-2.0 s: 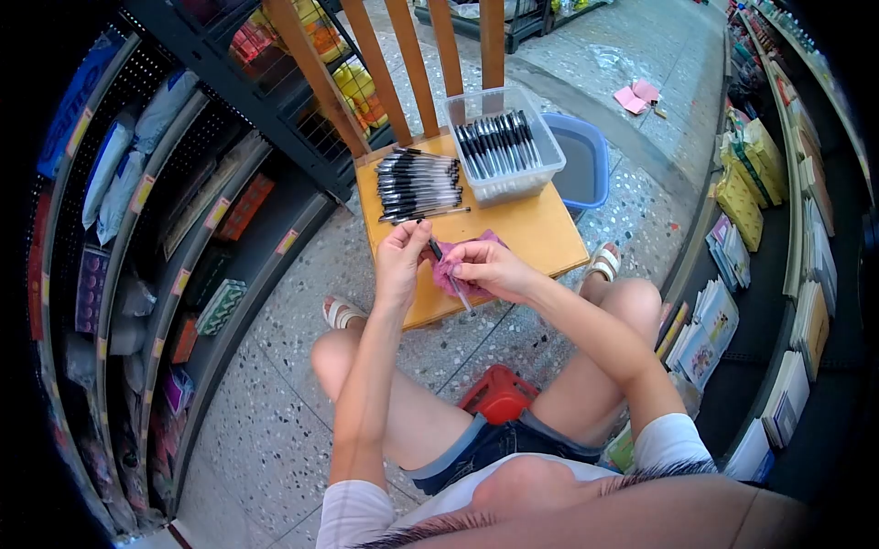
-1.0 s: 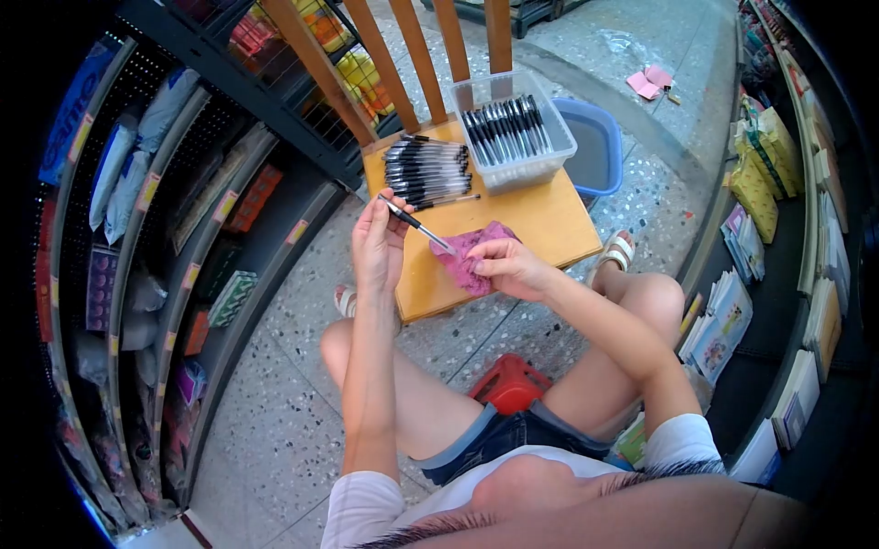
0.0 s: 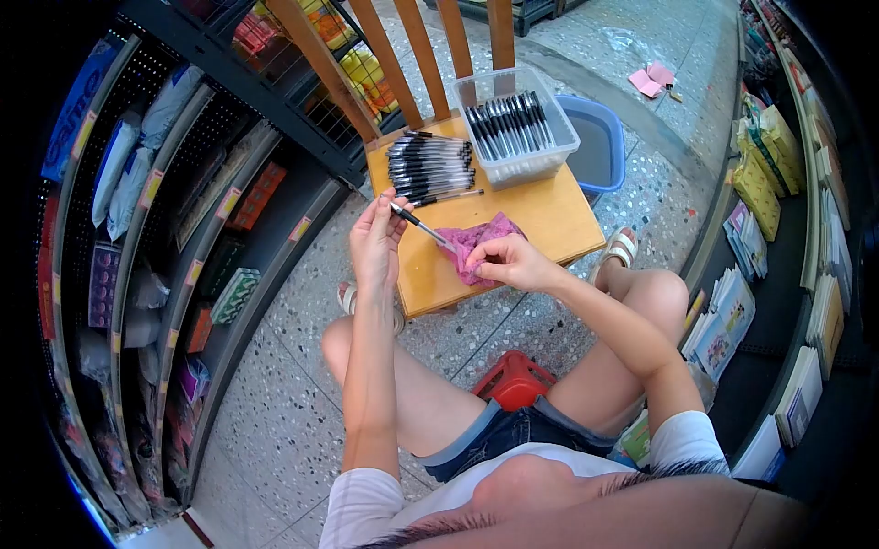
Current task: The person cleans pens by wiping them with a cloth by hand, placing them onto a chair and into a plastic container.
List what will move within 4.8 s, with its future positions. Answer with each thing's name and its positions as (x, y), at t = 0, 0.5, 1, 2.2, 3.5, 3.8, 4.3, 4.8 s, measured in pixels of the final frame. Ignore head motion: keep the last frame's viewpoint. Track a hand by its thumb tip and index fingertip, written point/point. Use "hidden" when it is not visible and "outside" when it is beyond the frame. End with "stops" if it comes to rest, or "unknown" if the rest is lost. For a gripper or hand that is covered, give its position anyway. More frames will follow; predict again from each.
clear pen with black cap: (424, 228) (416, 222) (452, 190) (525, 127) hidden hidden hidden hidden
clear pen with black cap: (445, 198) (445, 198) (445, 198) (445, 198) (445, 198) (433, 197) (420, 205) (394, 225)
left hand: (382, 201)/(391, 192) (368, 198)/(376, 188) (401, 160)/(410, 151) (531, 88)/(529, 88) (414, 134)/(418, 132) (396, 188)/(400, 185) (413, 220)/(414, 218) (383, 215)/(385, 201)
right hand: (478, 272)/(470, 270) (482, 252)/(479, 232) (501, 219)/(494, 212) (568, 155)/(567, 143) (486, 201)/(482, 197) (469, 199)/(462, 191) (459, 212)/(460, 208) (452, 248)/(457, 236)

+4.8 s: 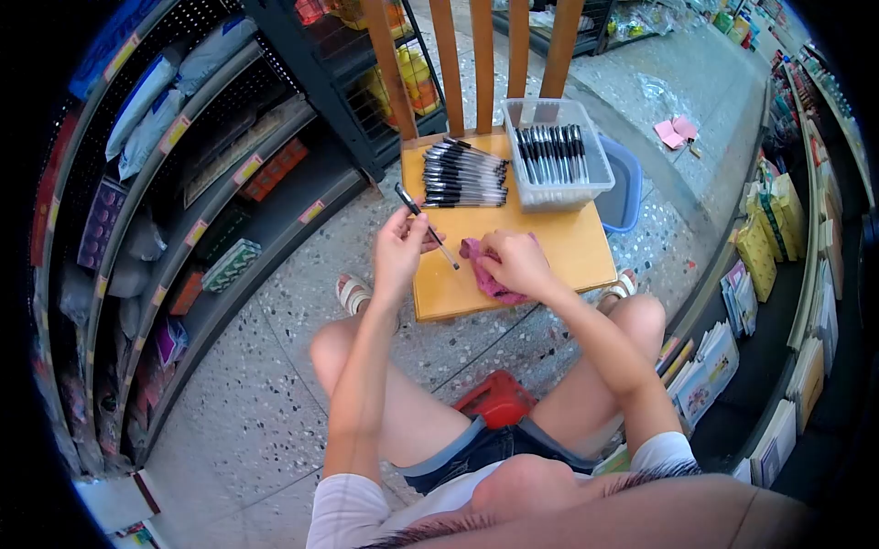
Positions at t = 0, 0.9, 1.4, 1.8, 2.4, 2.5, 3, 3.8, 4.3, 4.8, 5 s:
pink cloth: (492, 270) (507, 255) (509, 246) (499, 250) (511, 242) (510, 242) (517, 241) (506, 250) (497, 255) (488, 257) (486, 260)
clear pen with black cap: (429, 226) (501, 256) (487, 249) (483, 259) (490, 254) (490, 254) (505, 244) (498, 236) (487, 234) (491, 257) (490, 258)
left hand: (422, 214)/(424, 201) (503, 254)/(502, 248) (496, 251)/(496, 234) (492, 256)/(489, 242) (497, 249)/(498, 244) (497, 248)/(501, 246) (502, 258)/(501, 251) (499, 247)/(497, 246) (493, 246)/(484, 245) (469, 217)/(476, 220) (474, 219)/(483, 218)
right hand: (481, 260)/(487, 249) (506, 223)/(503, 219) (522, 203)/(515, 203) (502, 233)/(501, 228) (521, 209)/(518, 209) (518, 213)/(516, 213) (526, 203)/(522, 202) (509, 225)/(506, 221) (491, 243)/(486, 240) stops

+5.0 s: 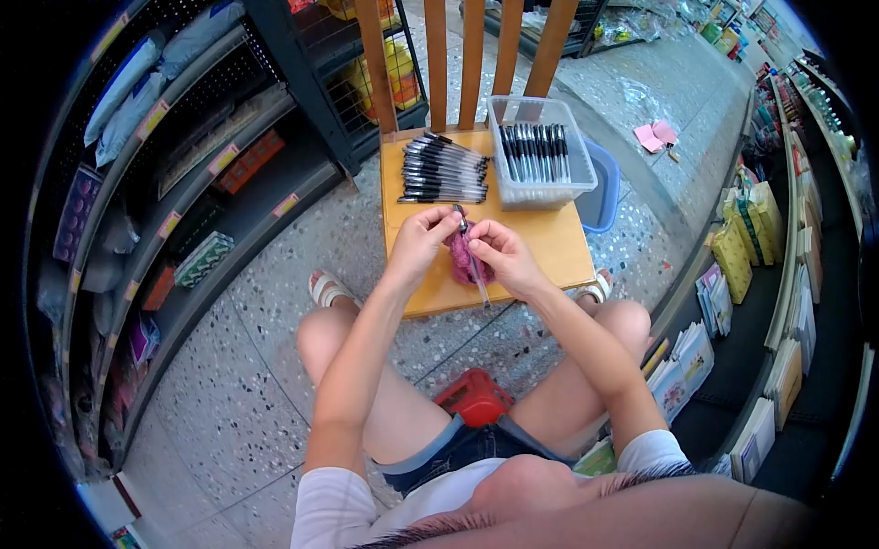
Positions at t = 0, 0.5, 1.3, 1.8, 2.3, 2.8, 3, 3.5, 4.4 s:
clear pen with black cap: (472, 255) (448, 242) (447, 244) (462, 250) (430, 234) (456, 253) (440, 243) (423, 227) (428, 229)
left hand: (457, 215)/(466, 215) (427, 201)/(434, 200) (427, 202)/(434, 202) (443, 208)/(452, 208) (402, 191)/(409, 190) (442, 204)/(440, 211) (419, 194)/(419, 200) (394, 186)/(403, 181) (395, 182)/(395, 189)
right hand: (473, 241)/(470, 240) (460, 259)/(460, 258) (460, 262)/(459, 260) (468, 248)/(464, 247) (458, 269)/(455, 267) (461, 257)/(458, 256) (456, 267)/(454, 265) (455, 273)/(453, 271) (463, 274)/(463, 272)

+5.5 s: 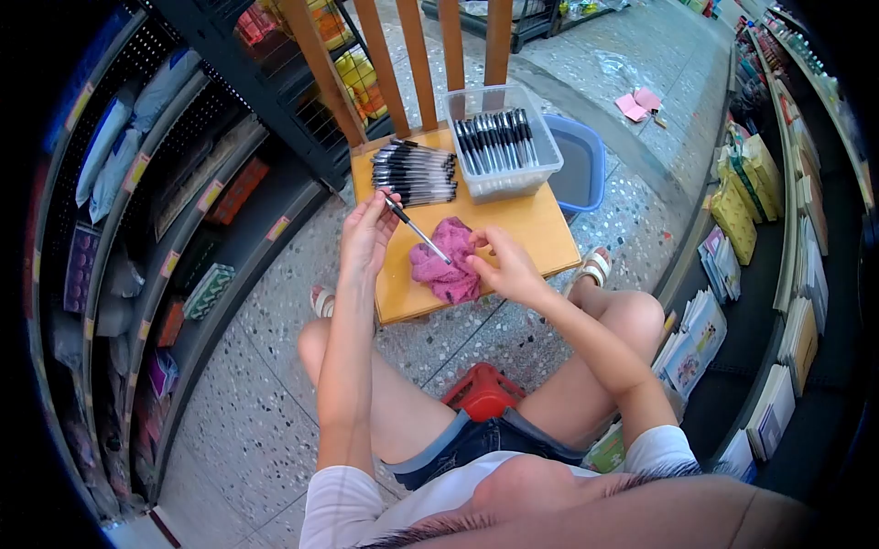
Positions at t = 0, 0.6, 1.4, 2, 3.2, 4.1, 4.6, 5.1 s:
clear pen with black cap: (418, 231) (470, 168) (507, 145) hidden hidden hidden hidden hidden
clear pen with black cap: (420, 202) hidden hidden hidden (421, 210) (394, 218) (412, 226) (444, 254)
left hand: (379, 195)/(386, 190) (433, 122)/(442, 121) (514, 105)/(508, 105) (465, 83)/(463, 82) (406, 225)/(405, 219) (360, 211)/(364, 204) (393, 216)/(387, 210) (448, 234)/(439, 227)
right hand: (472, 256)/(474, 246) (507, 210)/(504, 198) (551, 164)/(550, 154) (545, 169)/(545, 159) (440, 224)/(437, 215) (428, 281)/(429, 260) (443, 216)/(438, 217) (443, 219)/(442, 217)

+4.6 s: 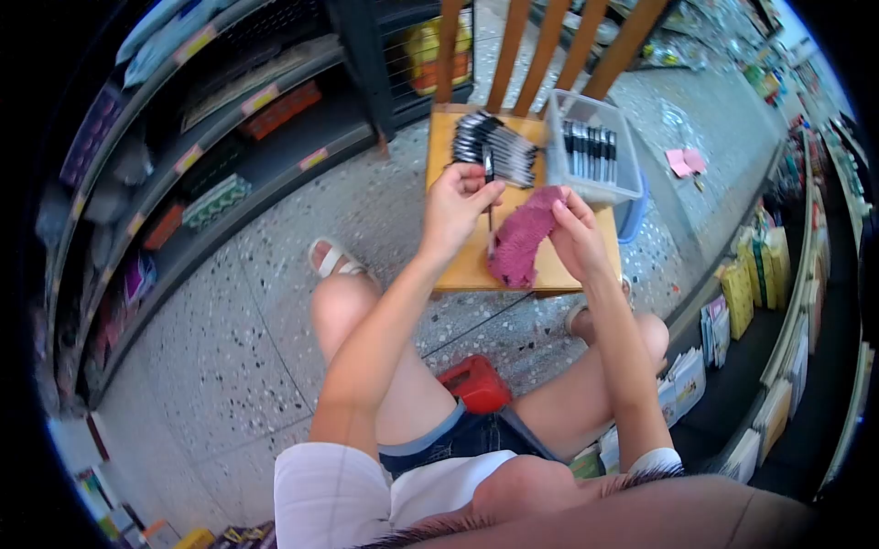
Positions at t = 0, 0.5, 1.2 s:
pink cloth: (523, 239) (529, 238) (536, 226)
clear pen with black cap: (490, 200) (530, 235) (532, 238)
left hand: (499, 183)/(490, 175) (543, 221)/(534, 210) (545, 223)/(538, 214)

